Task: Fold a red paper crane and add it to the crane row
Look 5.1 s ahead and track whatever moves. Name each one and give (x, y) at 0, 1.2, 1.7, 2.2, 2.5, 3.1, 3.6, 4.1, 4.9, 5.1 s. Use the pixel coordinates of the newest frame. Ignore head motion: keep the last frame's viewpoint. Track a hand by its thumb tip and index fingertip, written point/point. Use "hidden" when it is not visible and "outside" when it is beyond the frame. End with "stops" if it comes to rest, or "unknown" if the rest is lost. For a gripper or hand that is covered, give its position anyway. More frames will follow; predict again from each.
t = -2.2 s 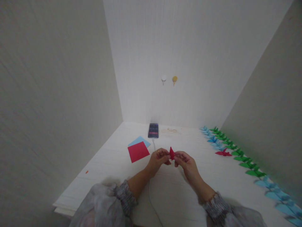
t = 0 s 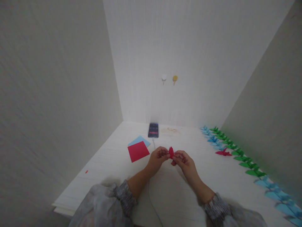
red paper crane: (171, 153) (172, 157) (172, 157) (172, 159) (173, 158) (174, 160) (174, 160) (172, 156) stops

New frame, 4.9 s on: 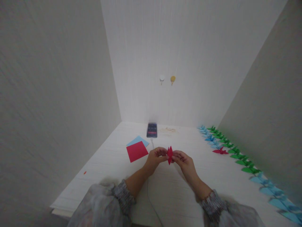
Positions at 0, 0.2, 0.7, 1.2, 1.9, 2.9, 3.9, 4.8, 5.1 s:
left hand: (170, 158)/(168, 153) (170, 159)/(168, 153) (170, 160)/(169, 153) (170, 159)/(169, 156) (171, 160)/(165, 154) (170, 159)/(162, 152) (169, 157)/(168, 155) (170, 157)/(173, 157) (171, 158)/(174, 159)

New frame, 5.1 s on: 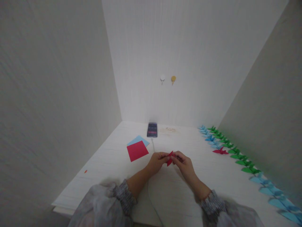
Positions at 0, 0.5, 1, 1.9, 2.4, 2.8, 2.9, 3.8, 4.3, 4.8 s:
left hand: (171, 158)/(174, 159) (170, 156)/(171, 158) (170, 157)/(171, 159) (170, 156)/(171, 158) (171, 158)/(171, 157) (171, 160)/(172, 159) (172, 160)/(173, 159) (172, 160)/(170, 159) (171, 160)/(171, 160) (173, 164)/(173, 160)

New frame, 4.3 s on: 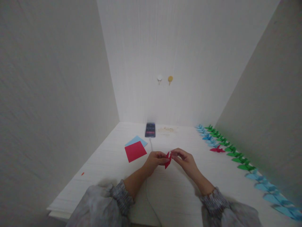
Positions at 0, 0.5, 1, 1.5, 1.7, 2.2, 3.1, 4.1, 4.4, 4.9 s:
left hand: (169, 159)/(169, 159) (171, 163)/(171, 160) (171, 160)/(171, 161) (171, 159)/(169, 160) (170, 159)/(170, 161) (170, 158)/(171, 159) (169, 157)/(165, 150) (168, 157)/(166, 153) (168, 156)/(167, 163) (165, 153)/(165, 159)
right hand: (173, 156)/(171, 154) (174, 160)/(173, 160) (174, 160)/(170, 161) (172, 158)/(172, 160) (171, 159)/(170, 158) (172, 156)/(173, 159) (172, 157)/(172, 159) (171, 155)/(171, 164) (171, 155)/(171, 164) (173, 156)/(174, 165)

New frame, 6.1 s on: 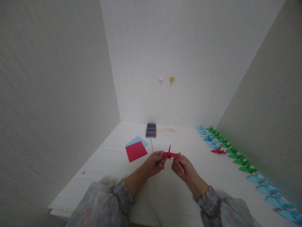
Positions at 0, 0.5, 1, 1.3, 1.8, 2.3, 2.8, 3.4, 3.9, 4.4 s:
red paper crane: (169, 155) (170, 155) (170, 156) (171, 154) (171, 154) (171, 154) (172, 153) (172, 155) (169, 160) (168, 162)
left hand: (164, 153)/(165, 157) (163, 152)/(164, 158) (162, 151)/(162, 158) (160, 149)/(162, 158) (160, 150)/(160, 156) (161, 149)/(161, 158) (163, 155)/(162, 145) (167, 153)/(166, 152) (167, 153)/(168, 154) (167, 153)/(168, 156)
right hand: (177, 153)/(182, 169) (179, 152)/(182, 167) (179, 152)/(180, 166) (179, 152)/(180, 165) (180, 152)/(179, 163) (179, 152)/(181, 167) (180, 151)/(179, 161) (173, 157)/(176, 148) (171, 157)/(169, 156) (171, 158)/(167, 155)

